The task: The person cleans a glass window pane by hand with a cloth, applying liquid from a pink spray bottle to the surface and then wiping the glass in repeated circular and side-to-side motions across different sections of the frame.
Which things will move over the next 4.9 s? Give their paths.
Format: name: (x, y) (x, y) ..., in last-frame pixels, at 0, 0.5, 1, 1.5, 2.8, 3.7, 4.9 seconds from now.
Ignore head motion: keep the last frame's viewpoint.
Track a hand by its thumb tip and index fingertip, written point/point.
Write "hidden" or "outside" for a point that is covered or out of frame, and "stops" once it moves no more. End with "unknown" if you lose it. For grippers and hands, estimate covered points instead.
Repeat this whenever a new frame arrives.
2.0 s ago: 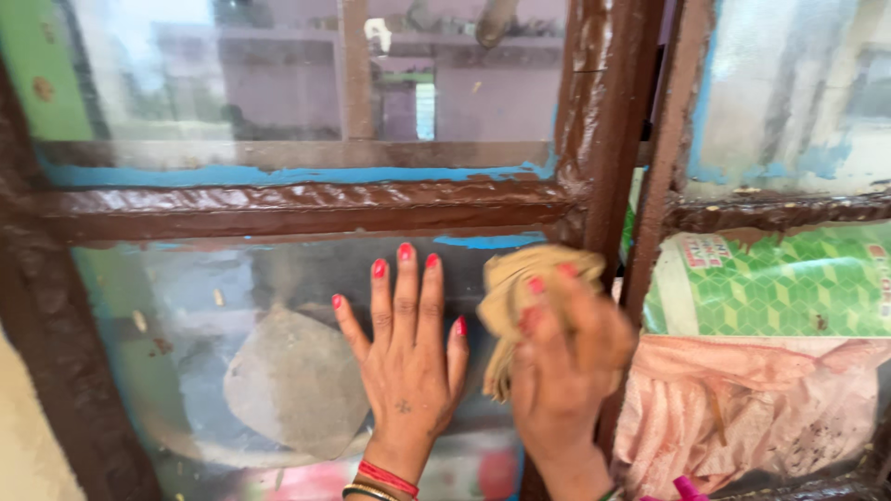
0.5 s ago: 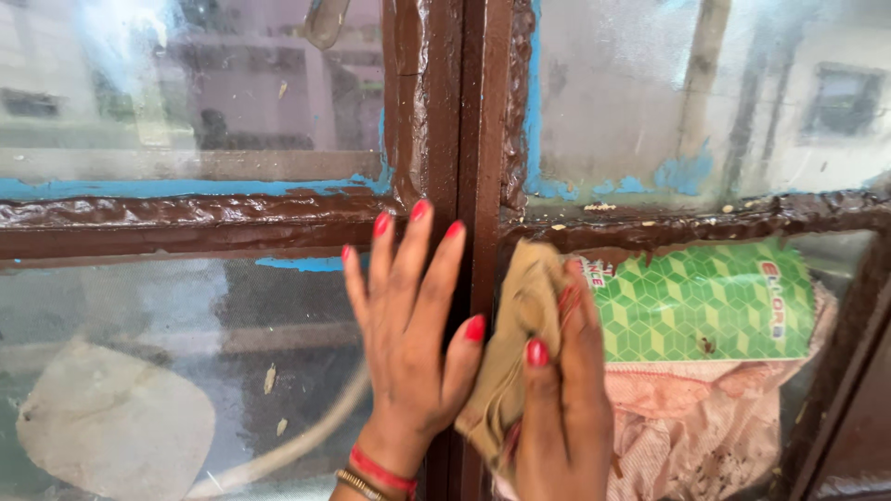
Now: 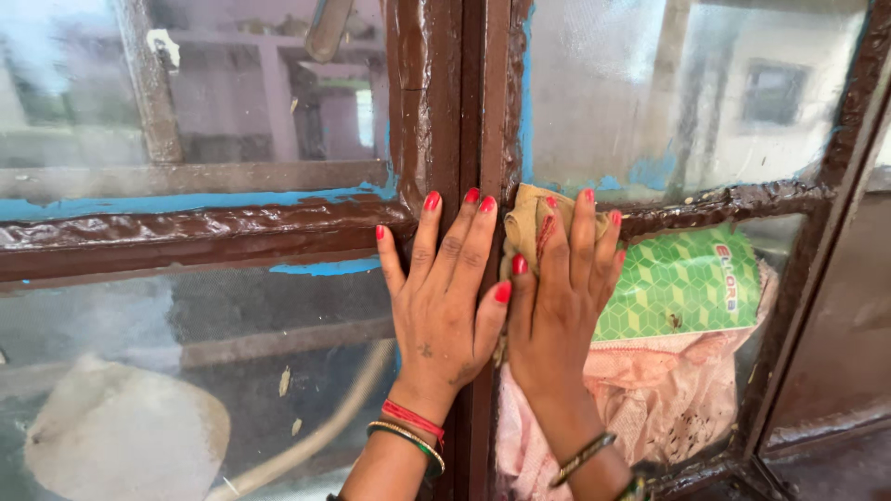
tan cleaning cloth: (546, 250) (547, 252) (522, 286) (529, 283) (554, 196) (546, 40) outside
left hand: (505, 279)/(485, 203) (483, 280)/(481, 206) (484, 288)/(465, 212) (481, 295)/(401, 212) (517, 184)/(457, 87) (486, 120)/(451, 28) (503, 19)/outside
right hand: (525, 263)/(555, 209) (528, 260)/(542, 208) (507, 299)/(507, 244) (480, 300)/(470, 242) (518, 211)/(526, 138) (501, 31)/outside outside

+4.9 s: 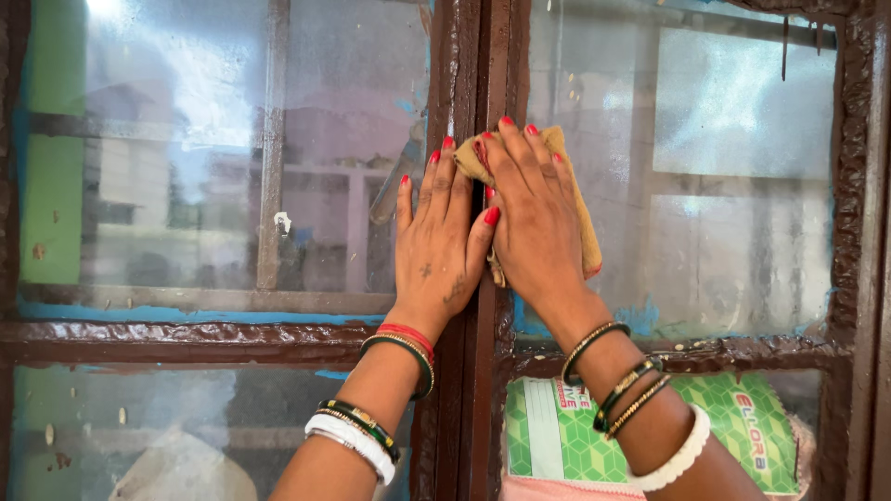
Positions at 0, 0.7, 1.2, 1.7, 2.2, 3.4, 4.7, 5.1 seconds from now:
tan cleaning cloth: (529, 198) (525, 180) (527, 187) (526, 192) (523, 202) (520, 258) (543, 333) (558, 326)
left hand: (491, 212)/(462, 160) (485, 258)/(452, 198) (490, 215)/(453, 157) (492, 213)/(458, 156) (496, 200)/(465, 142) (489, 245)/(464, 187) (513, 319)/(460, 246) (514, 307)/(497, 239)
right hand: (498, 190)/(490, 139) (492, 172)/(488, 116) (490, 178)/(486, 127) (488, 183)/(484, 130) (495, 197)/(485, 140) (490, 257)/(481, 197) (525, 326)/(530, 274) (539, 321)/(544, 273)

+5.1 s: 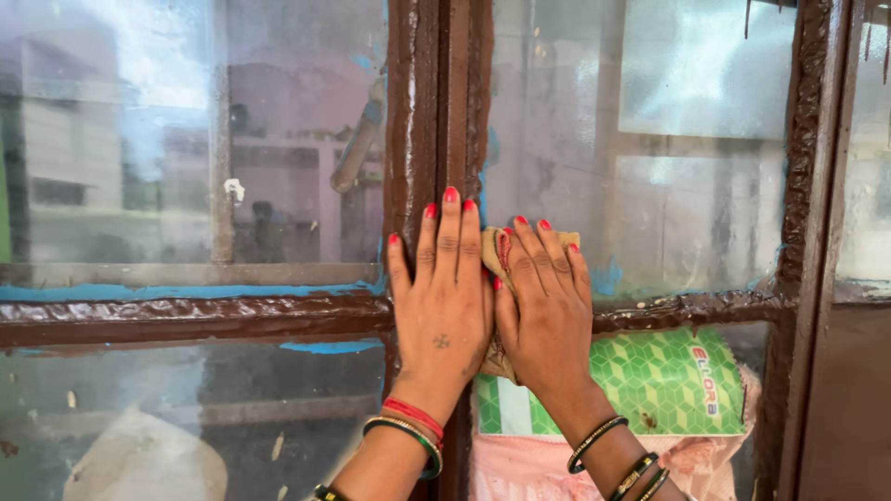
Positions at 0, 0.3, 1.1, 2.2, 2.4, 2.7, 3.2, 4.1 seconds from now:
tan cleaning cloth: (526, 289) (614, 290) (646, 284) (727, 277) (697, 273) (737, 274) (683, 283) (718, 210)
left hand: (483, 272)/(464, 203) (500, 278)/(480, 211) (552, 299)/(544, 241) (642, 265)/(630, 203) (641, 266)/(630, 204) (641, 267)/(629, 207) (644, 267)/(631, 205) (646, 258)/(640, 200)
right hand: (508, 285)/(513, 236) (604, 284)/(617, 228) (613, 278)/(641, 238) (747, 257)/(757, 222) (689, 265)/(696, 226) (737, 258)/(750, 214) (660, 289)/(685, 242) (693, 212)/(729, 154)

